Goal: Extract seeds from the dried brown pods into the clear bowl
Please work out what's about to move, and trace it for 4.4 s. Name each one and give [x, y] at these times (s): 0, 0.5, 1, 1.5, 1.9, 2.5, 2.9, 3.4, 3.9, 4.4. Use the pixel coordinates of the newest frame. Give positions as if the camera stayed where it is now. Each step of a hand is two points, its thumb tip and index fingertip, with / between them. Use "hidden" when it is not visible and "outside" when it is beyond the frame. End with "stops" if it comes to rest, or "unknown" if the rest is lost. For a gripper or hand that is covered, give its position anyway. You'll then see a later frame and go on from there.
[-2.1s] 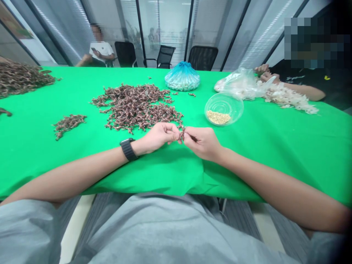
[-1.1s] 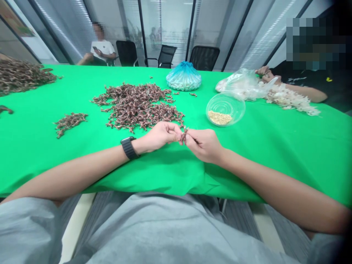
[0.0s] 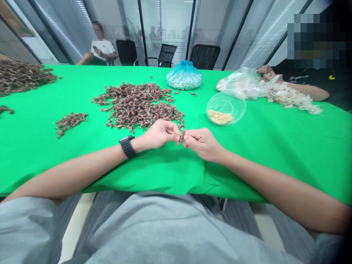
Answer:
dried brown pod: [182, 136] [184, 129] stops
left hand: [187, 142]/[179, 139] [186, 132]/[180, 130] [186, 130]/[182, 144] [188, 128]/[183, 139] [190, 132]/[182, 144] [189, 133]/[180, 145] [190, 130]/[181, 144] [190, 132]/[180, 145] stops
right hand: [185, 138]/[187, 149] [183, 129]/[182, 132] [183, 130]/[184, 133] [186, 128]/[187, 137] [186, 128]/[191, 138] [186, 129]/[188, 135] [187, 130]/[190, 137] [187, 130]/[192, 139] [186, 128]/[189, 135] [185, 133]/[189, 139]

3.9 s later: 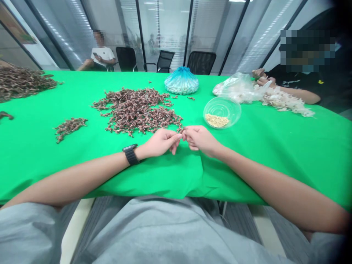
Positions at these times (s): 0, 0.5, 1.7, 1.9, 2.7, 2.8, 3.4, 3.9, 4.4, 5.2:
left hand: [186, 135]/[178, 148] [188, 137]/[178, 150] [186, 136]/[177, 150] [188, 138]/[175, 152] [184, 136]/[175, 150] [184, 136]/[174, 149] [185, 138]/[173, 151] [183, 140]/[172, 150] [182, 135]/[172, 150] [184, 140]/[171, 153]
right hand: [184, 132]/[187, 139] [183, 137]/[187, 142] [184, 136]/[187, 140] [183, 138]/[187, 142] [184, 136]/[191, 144] [184, 136]/[190, 144] [184, 136]/[192, 145] [185, 136]/[189, 141] [185, 135]/[187, 139] [181, 141]/[186, 142]

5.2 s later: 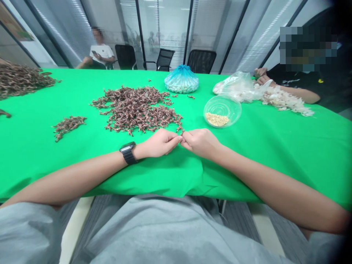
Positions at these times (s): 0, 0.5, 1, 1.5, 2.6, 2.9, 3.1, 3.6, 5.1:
left hand: [184, 139]/[170, 151] [184, 139]/[171, 152] [183, 137]/[170, 147] [183, 138]/[171, 148] [183, 140]/[171, 148] [183, 141]/[172, 148] [183, 135]/[170, 145] [185, 138]/[175, 150] [186, 136]/[181, 140]
right hand: [181, 140]/[186, 141] [182, 139]/[187, 145] [183, 135]/[191, 143] [183, 136]/[191, 144] [183, 134]/[191, 143] [184, 134]/[192, 143] [184, 130]/[186, 137] [182, 132]/[180, 130] [183, 135]/[181, 135]

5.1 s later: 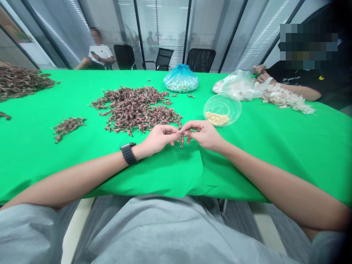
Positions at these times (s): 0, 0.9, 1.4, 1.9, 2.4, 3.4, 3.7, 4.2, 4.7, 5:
left hand: [186, 136]/[181, 140] [184, 139]/[181, 141] [184, 138]/[180, 141] [185, 137]/[181, 140] [185, 135]/[181, 137] [180, 136]/[177, 144] [177, 139]/[176, 144] [181, 135]/[178, 141] stops

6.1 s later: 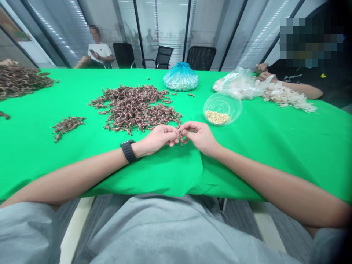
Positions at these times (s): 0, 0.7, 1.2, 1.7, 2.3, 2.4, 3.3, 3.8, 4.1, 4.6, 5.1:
dried brown pod: [181, 136] [181, 135] [180, 135] [178, 135] [176, 134] [176, 134] [179, 131] [179, 129] [178, 128] stops
left hand: [181, 136]/[178, 140] [183, 134]/[180, 137] [182, 133]/[178, 138] [181, 133]/[177, 138] [178, 128]/[175, 134] [178, 130]/[176, 133] [181, 133]/[180, 132] [179, 127]/[177, 127] [176, 126]/[177, 128] [175, 128]/[176, 130] [176, 129]/[175, 132]
right hand: [179, 132]/[179, 132] [179, 130]/[180, 130] [179, 130]/[178, 130] [177, 135]/[177, 131] [174, 139]/[176, 131] [173, 138]/[177, 133] [177, 129]/[177, 141] [177, 130]/[179, 139] [177, 130]/[178, 139] [176, 131]/[176, 141] [175, 132]/[176, 143]

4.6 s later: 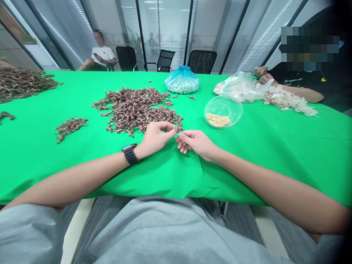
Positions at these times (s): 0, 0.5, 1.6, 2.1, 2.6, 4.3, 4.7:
left hand: [177, 131]/[177, 132] [177, 132]/[177, 134] [176, 130]/[177, 131] [178, 130]/[179, 128] [178, 132]/[178, 132] [148, 117]/[148, 112] [167, 126]/[167, 117]

